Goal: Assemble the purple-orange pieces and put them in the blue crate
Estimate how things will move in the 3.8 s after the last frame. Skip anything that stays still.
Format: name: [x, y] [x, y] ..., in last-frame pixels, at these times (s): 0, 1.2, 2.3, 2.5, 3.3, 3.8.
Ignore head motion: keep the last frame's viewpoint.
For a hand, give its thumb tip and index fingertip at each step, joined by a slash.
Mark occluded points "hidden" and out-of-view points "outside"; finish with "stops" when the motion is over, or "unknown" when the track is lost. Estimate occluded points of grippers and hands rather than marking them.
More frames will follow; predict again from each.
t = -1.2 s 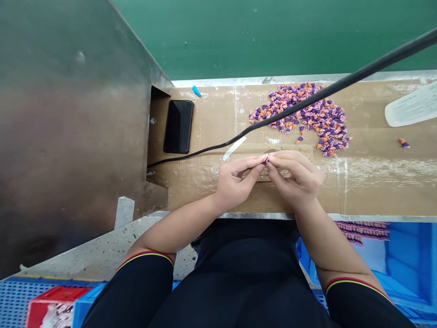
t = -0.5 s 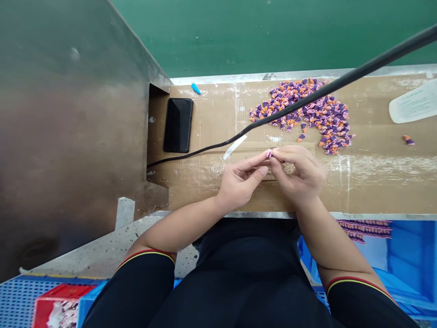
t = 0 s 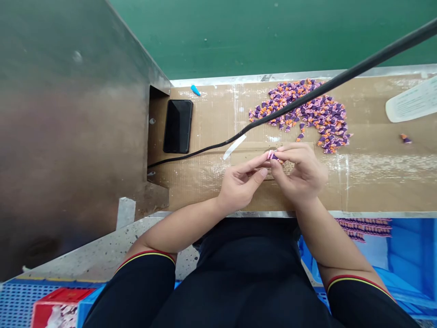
purple-orange toy piece: [274, 157] [268, 165] [284, 158] [286, 157] [254, 218] [270, 179]
small pink disc: [270, 155] [264, 164] [265, 164] [267, 162] [258, 157] [258, 157]
small white-handled knife: hidden hidden hidden hidden [315, 170] [304, 165]
left hand: [269, 174]/[272, 154] [272, 178]/[270, 161] [264, 166]/[269, 165] [263, 164]/[268, 163] [258, 220]/[261, 218] [278, 186]/[273, 180]
right hand: [270, 159]/[271, 159] [267, 166]/[265, 166] [283, 161]/[283, 159] [285, 158]/[281, 158] [261, 223]/[257, 226] [295, 160]/[296, 163]

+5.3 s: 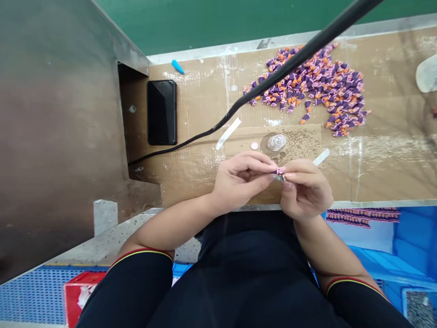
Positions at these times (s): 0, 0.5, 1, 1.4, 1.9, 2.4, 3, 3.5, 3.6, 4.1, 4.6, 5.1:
purple-orange toy piece: [279, 170] [275, 168] [270, 163] [271, 166] [272, 167] [273, 170] [273, 172] [275, 174] [275, 175] [275, 175] stops
small white-handled knife: [290, 180] [289, 180] [295, 173] [288, 176] [286, 178] [285, 179] [286, 180] [286, 183] [285, 183] [286, 184] stops
left hand: [278, 179]/[277, 175] [283, 179]/[277, 166] [274, 161]/[279, 158] [281, 165]/[277, 165] [279, 167]/[278, 167] [279, 169]/[279, 170] [282, 173]/[279, 173] [285, 176]/[279, 176] [285, 179]/[278, 177] [289, 184]/[278, 178] [288, 190]/[278, 178] [290, 189]/[279, 181]
right hand: [281, 181]/[281, 179] [279, 181]/[280, 181] [287, 174]/[289, 171] [277, 177]/[281, 175] [276, 178]/[279, 177] [277, 178]/[280, 177] [277, 179]/[278, 179] [278, 181]/[280, 180] [279, 181]/[279, 182] [279, 181]/[278, 185] [279, 182]/[278, 182] [281, 183]/[281, 182]

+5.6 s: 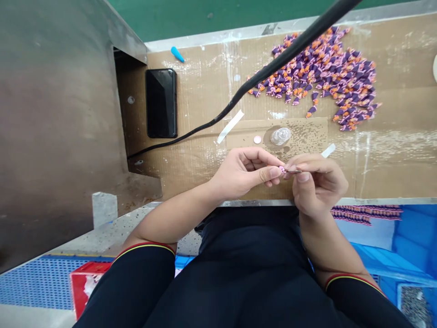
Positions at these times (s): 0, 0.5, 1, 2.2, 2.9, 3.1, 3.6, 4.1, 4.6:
left hand: [296, 184]/[283, 172] [295, 179]/[282, 171] [295, 177]/[284, 171] [295, 183]/[284, 173] [292, 179]/[284, 173] [287, 166]/[282, 166] [289, 165]/[280, 166] [290, 166]/[282, 168] [291, 169]/[280, 167]
right hand: [295, 173]/[293, 170] [287, 176]/[286, 174] [288, 178]/[285, 177] [283, 179]/[284, 179] [287, 178]/[286, 178] [295, 172]/[293, 169] [289, 170]/[286, 166] stops

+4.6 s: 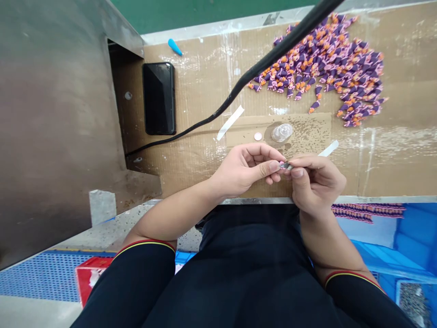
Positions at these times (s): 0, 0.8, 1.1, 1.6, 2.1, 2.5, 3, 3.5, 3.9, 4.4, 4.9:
purple-orange toy piece: [281, 165] [281, 165] [281, 166] [281, 165] [280, 164] [278, 160] [283, 164] [277, 152] [278, 154] [329, 135] [305, 120]
small white-handled knife: [295, 169] [294, 169] [294, 169] [294, 169] [294, 168] [292, 170] [301, 165] [354, 147] [415, 128] stops
left hand: [292, 166]/[281, 165] [295, 172]/[282, 166] [295, 172]/[282, 166] [295, 169]/[282, 165] [295, 168]/[281, 165] [290, 160]/[279, 161] [297, 176]/[284, 166] [281, 157]/[284, 148] [279, 162]/[278, 157] [267, 153]/[271, 144] [258, 136]/[259, 139]
right hand: [291, 170]/[287, 165] [288, 170]/[284, 165] [290, 170]/[283, 167] [289, 170]/[283, 167] [288, 169]/[286, 164] [286, 171]/[282, 167] [293, 166]/[289, 162] [353, 149]/[338, 141] [310, 155]/[317, 146] [322, 136]/[316, 139] [305, 120]/[298, 118]

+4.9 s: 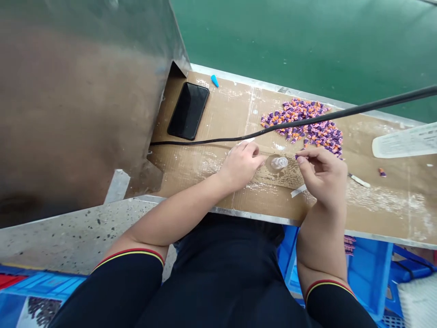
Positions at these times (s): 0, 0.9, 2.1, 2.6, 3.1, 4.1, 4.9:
purple-orange toy piece: [298, 158] [290, 157] [283, 168] [281, 170] [280, 171] [284, 171] [284, 170]
small pink disc: hidden [269, 155] [278, 165] [277, 168] [277, 170] [281, 169] [281, 170]
left hand: [260, 160]/[259, 163] [271, 157]/[271, 156] [283, 168]/[277, 163] [286, 170]/[276, 166] [284, 175]/[278, 170] [282, 180]/[289, 173] [284, 180]/[285, 170]
right hand: [298, 158]/[294, 155] [292, 159]/[286, 158] [278, 173]/[282, 167] [276, 173]/[279, 168] [275, 173]/[279, 170] [278, 175]/[280, 172] [281, 173]/[282, 171]

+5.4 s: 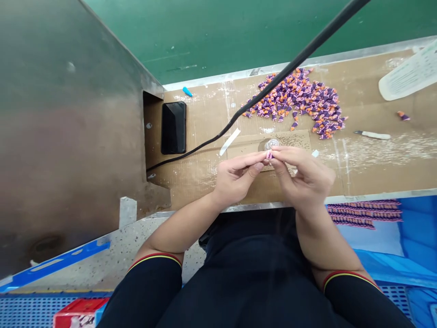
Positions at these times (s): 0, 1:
purple-orange toy piece: [271, 156] [376, 176]
left hand: [265, 164]/[271, 154] [259, 150]/[257, 147]
right hand: [274, 159]/[270, 156] [370, 179]/[372, 178]

